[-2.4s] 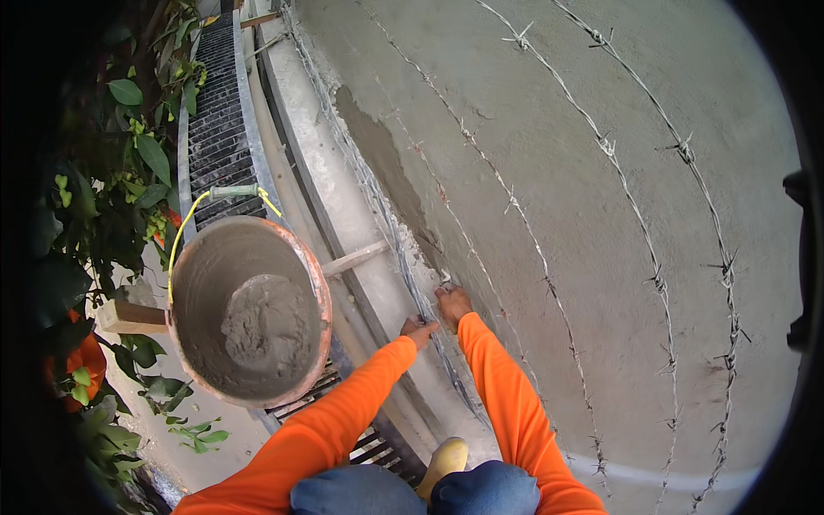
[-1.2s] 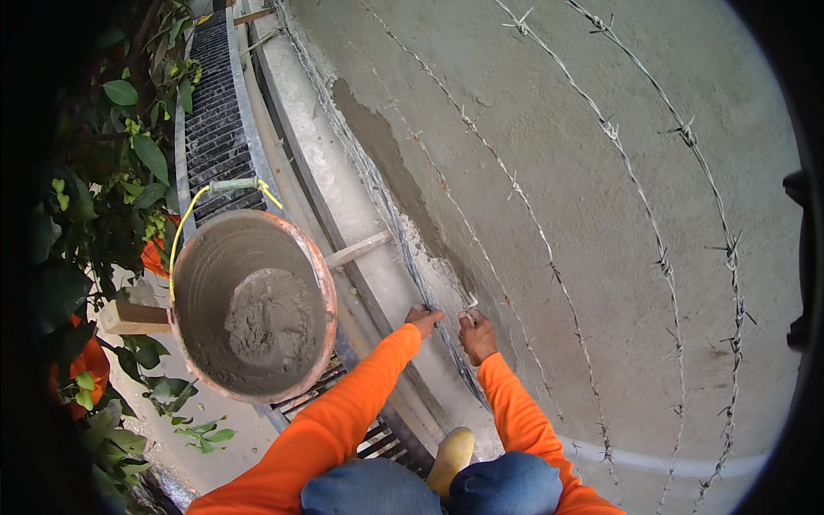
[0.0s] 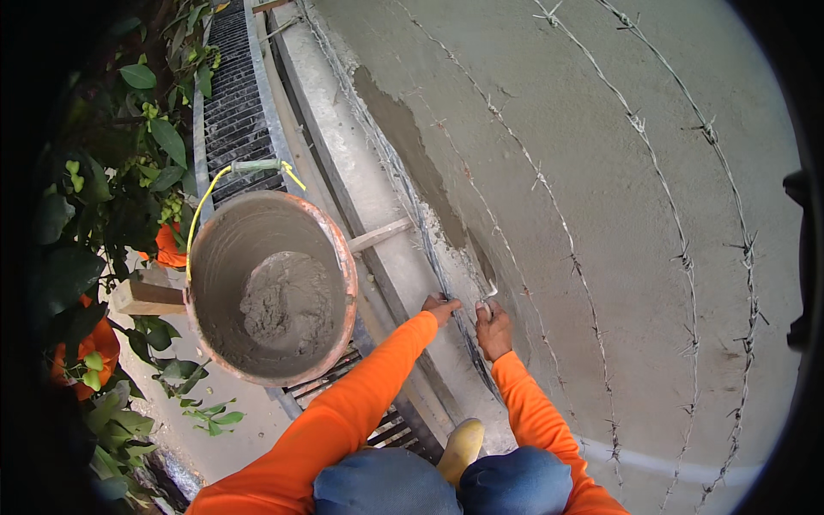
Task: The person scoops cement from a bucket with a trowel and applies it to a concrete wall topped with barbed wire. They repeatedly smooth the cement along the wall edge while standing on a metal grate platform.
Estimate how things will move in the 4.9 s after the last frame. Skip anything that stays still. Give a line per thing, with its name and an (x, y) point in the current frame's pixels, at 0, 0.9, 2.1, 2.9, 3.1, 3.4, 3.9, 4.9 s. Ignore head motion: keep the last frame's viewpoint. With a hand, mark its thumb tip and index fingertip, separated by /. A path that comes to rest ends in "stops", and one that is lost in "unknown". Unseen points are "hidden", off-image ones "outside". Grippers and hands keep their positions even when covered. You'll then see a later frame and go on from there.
metal trowel with wooden handle: (487, 286) (319, 326) (474, 254) (462, 235) (470, 244) (460, 248) (465, 246) (450, 228)
right hand: (478, 301)/(483, 303) (374, 297)/(355, 287) (470, 273)/(468, 275) (454, 246)/(453, 253) (461, 260)/(460, 264) (455, 264)/(456, 266) (459, 266)/(460, 271) (448, 243)/(444, 251)

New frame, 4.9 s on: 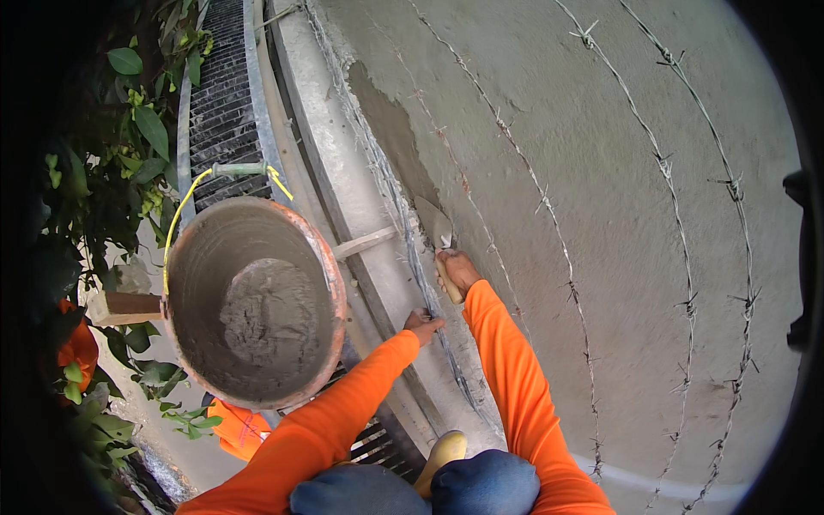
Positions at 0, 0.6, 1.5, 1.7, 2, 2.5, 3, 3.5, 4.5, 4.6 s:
metal trowel with wooden handle: (440, 237) (476, 288) (446, 255) (450, 247) (462, 253) (452, 245) (476, 285) (475, 290) (241, 345) (245, 351)
orange cement bucket with yellow handle: (255, 303) (255, 303) (255, 303) (255, 303) (255, 303) (255, 303) (255, 303) (255, 303) (262, 286) (261, 287)
bundle of loose gray wires: (416, 268) (416, 269) (418, 270) (419, 268) (418, 266) (416, 267) (418, 265) (424, 262) (506, 373) (506, 373)
left hand: (446, 320)/(435, 316) (444, 322)/(431, 314) (442, 317)/(431, 316) (444, 318)/(433, 316) (444, 318)/(432, 317) (444, 318)/(432, 316) (442, 314)/(438, 315) (449, 310)/(440, 308) (171, 228)/(196, 224) (175, 228)/(198, 221)
right hand: (438, 252)/(433, 261) (470, 311)/(467, 317) (441, 270)/(445, 270) (443, 263)/(447, 262) (451, 271)/(450, 273) (444, 260)/(438, 265) (465, 309)/(463, 310) (468, 309)/(467, 312) (284, 349)/(290, 345) (295, 364)/(300, 360)

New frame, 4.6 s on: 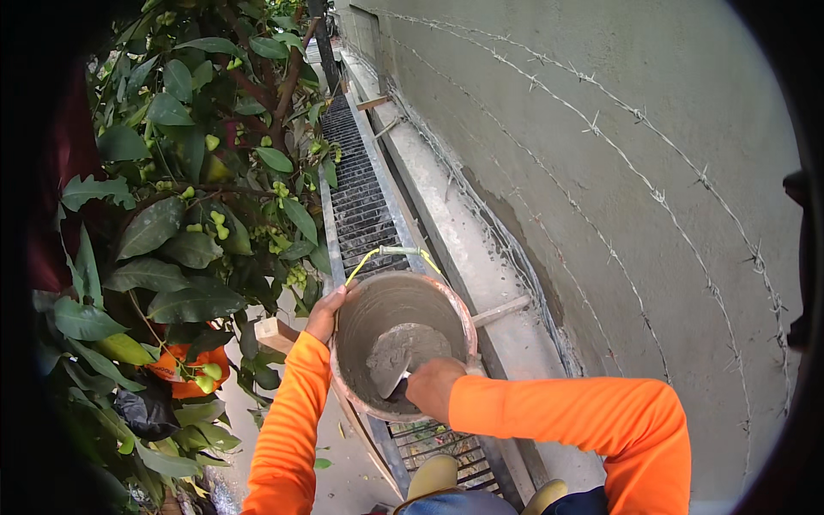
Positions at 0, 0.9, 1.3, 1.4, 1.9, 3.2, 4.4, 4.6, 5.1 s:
metal trowel with wooden handle: (393, 375) (468, 411) (501, 396) (486, 419) (495, 396) (593, 402) (578, 369) (583, 376) (574, 360)
orange cement bucket with yellow handle: (402, 345) (469, 366) (470, 364) (470, 365) (467, 367) (394, 352) stops
bundle of loose gray wires: (541, 303) (541, 303) (541, 303) (541, 303) (541, 303) (541, 303) (539, 349) stops
left hand: (341, 288)/(357, 288) (465, 313)/(453, 276) (462, 311)/(447, 272) (463, 312)/(446, 274) (462, 317)/(450, 277) (550, 404)/(542, 391) (557, 396)/(559, 390) stops
right hand: (431, 386)/(435, 386) (516, 416)/(499, 402) (548, 416)/(532, 398) (529, 438)/(515, 418) (544, 405)/(531, 391) (585, 431)/(590, 428) (575, 386)/(571, 384) (578, 392)/(575, 388) (572, 377)/(568, 378)

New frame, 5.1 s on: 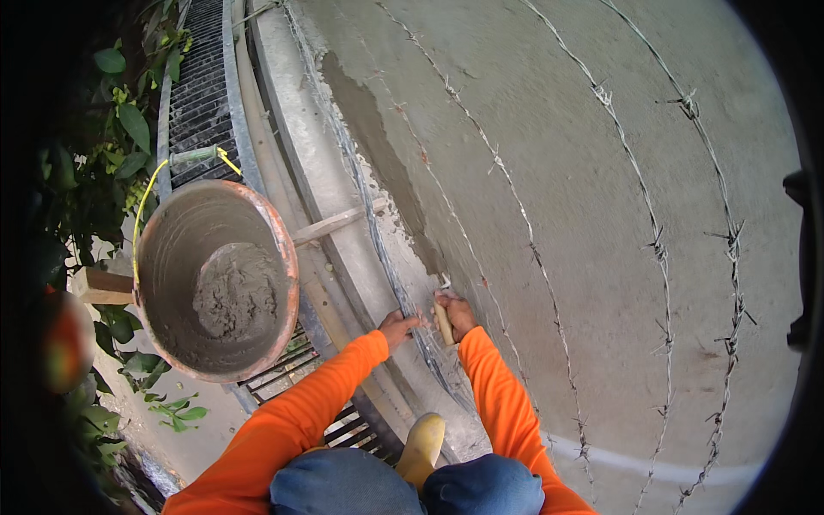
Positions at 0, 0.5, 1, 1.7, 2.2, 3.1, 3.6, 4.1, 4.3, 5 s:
metal trowel with wooden handle: (439, 277) (444, 282) (449, 296) (452, 292) (441, 278) (443, 290) (445, 273) (455, 292) (451, 301) (442, 286)
right hand: (437, 297)/(433, 297) (442, 300)/(438, 296) (446, 317)/(442, 313) (442, 315)/(446, 313) (437, 299)/(436, 298) (438, 312)/(440, 313) (438, 293)/(437, 293) (449, 314)/(446, 318) (446, 320)/(445, 322) (438, 305)/(434, 305)

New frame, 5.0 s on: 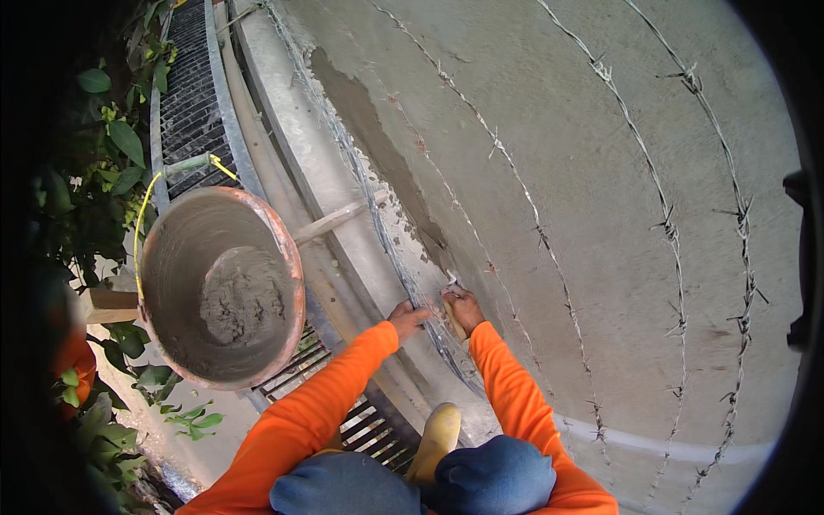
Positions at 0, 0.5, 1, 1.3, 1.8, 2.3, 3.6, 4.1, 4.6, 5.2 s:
metal trowel with wooden handle: (449, 274) (415, 245) (241, 325) (264, 331) (440, 281) (459, 255) (457, 252) (466, 270) (454, 244) (458, 271)
bundle of loose gray wires: (397, 263) (408, 258) (407, 237) (393, 211) (400, 261) stops
left hand: (428, 311)/(432, 301) (441, 308)/(443, 299) (447, 296)/(446, 288) (442, 298)/(441, 290) (435, 306)/(436, 298) stops
right hand: (446, 294)/(442, 293) (437, 292)/(443, 275) (264, 292)/(256, 290) (317, 315)/(301, 301) (438, 322)/(441, 306) (459, 277)/(455, 279) (454, 272)/(451, 276) (460, 289)/(456, 292) (449, 262)/(444, 268) (460, 285)/(457, 296)

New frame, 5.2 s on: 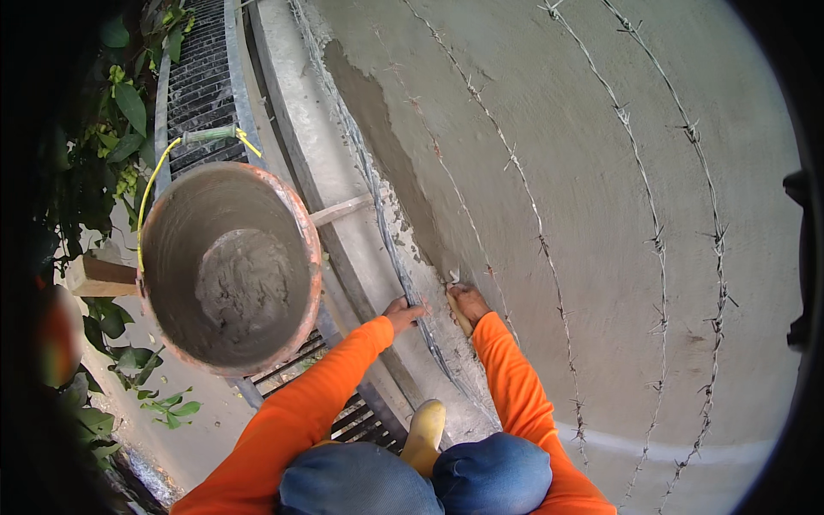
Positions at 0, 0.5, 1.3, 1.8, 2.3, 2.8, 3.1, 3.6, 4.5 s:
metal trowel with wooden handle: (449, 273) (439, 265) (455, 274) (457, 269) (449, 257) (444, 256) (442, 245) (450, 269) (444, 267)
right hand: (450, 286)/(446, 297) (440, 284)/(435, 291) (452, 291)/(454, 296) (451, 291)/(449, 298) (445, 274)/(441, 283) (440, 276)/(436, 283) (439, 262)/(434, 268) (449, 288)/(445, 293) (440, 286)/(439, 288)

